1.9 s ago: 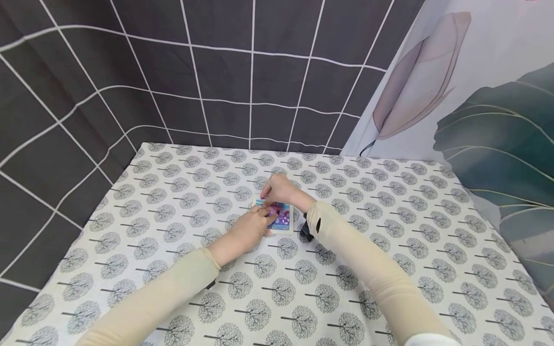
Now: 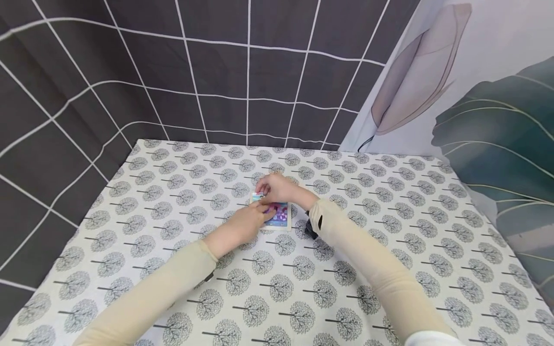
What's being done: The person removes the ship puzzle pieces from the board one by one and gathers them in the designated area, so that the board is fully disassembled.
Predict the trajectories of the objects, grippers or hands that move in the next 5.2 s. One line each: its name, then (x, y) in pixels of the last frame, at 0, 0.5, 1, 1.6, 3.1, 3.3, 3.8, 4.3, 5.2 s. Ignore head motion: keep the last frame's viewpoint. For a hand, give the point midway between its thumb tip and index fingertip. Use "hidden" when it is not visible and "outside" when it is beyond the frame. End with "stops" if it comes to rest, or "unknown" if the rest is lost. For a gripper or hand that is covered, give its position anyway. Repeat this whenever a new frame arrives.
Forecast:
turquoise and white corner puzzle piece: (257, 197) (256, 200) (256, 199) (267, 196) (299, 201) (298, 200) (297, 199) hidden hidden
right hand: (261, 199) (258, 201) (258, 202) (268, 198) (302, 203) (301, 204) (298, 199) (289, 195) (268, 199)

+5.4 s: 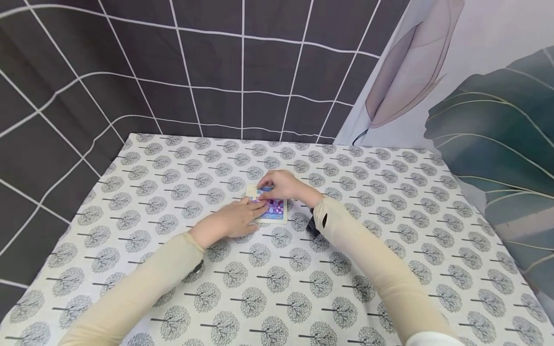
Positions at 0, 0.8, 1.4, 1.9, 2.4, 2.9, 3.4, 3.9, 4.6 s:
blue and pink edge puzzle piece: (266, 190) (265, 192) (265, 191) (265, 190) (266, 191) (267, 190) (266, 190) (266, 191) (281, 189)
left hand: (268, 217) (278, 214) (279, 214) (277, 215) (279, 212) (277, 215) (272, 219) stops
right hand: (262, 194) (262, 194) (265, 195) (265, 193) (266, 192) (268, 193) (268, 193) (267, 191) (286, 188)

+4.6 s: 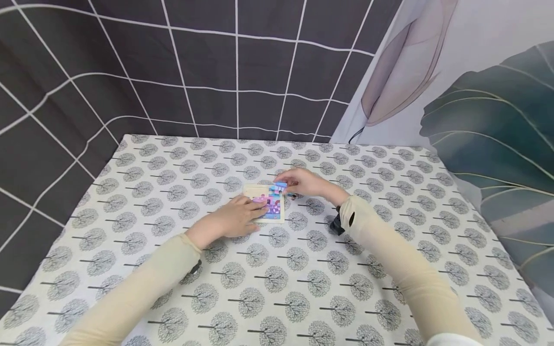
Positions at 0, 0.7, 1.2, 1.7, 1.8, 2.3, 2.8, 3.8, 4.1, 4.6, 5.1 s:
blue and pink edge puzzle piece: (278, 188) (303, 189) (311, 190) stops
right hand: (283, 187) (307, 189) (314, 191) (313, 192) (314, 192) (313, 192) (314, 192) (297, 185) (288, 186) (276, 195) (276, 196)

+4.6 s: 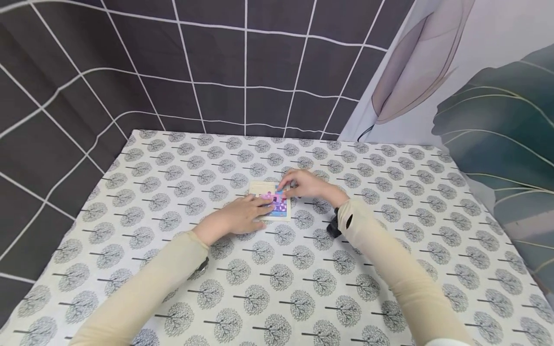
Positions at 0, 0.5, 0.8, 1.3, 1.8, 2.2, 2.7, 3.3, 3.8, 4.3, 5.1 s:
sky blue corner puzzle piece: (280, 191) (281, 190) (281, 189) (282, 189) (281, 189) (288, 185) (298, 183) (321, 188) (331, 187) (340, 190) (339, 191)
right hand: (283, 194) (283, 194) (281, 195) (282, 195) (283, 193) (289, 187) (299, 184) (322, 189) (332, 190) (341, 193) (340, 192)

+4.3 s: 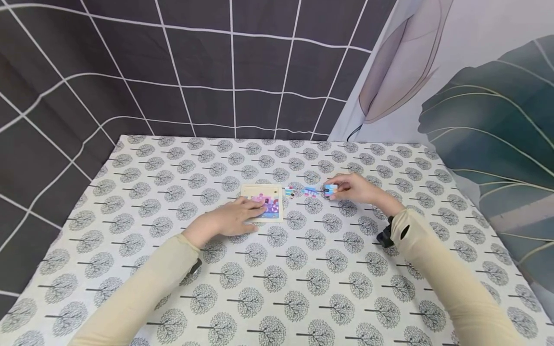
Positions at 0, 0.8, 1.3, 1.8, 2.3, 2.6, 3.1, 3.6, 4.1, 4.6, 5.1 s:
right hand: (332, 192) (331, 191) (331, 192) (332, 190) (333, 182) (317, 183) (298, 189) (277, 194) (259, 194) (252, 198) (251, 200)

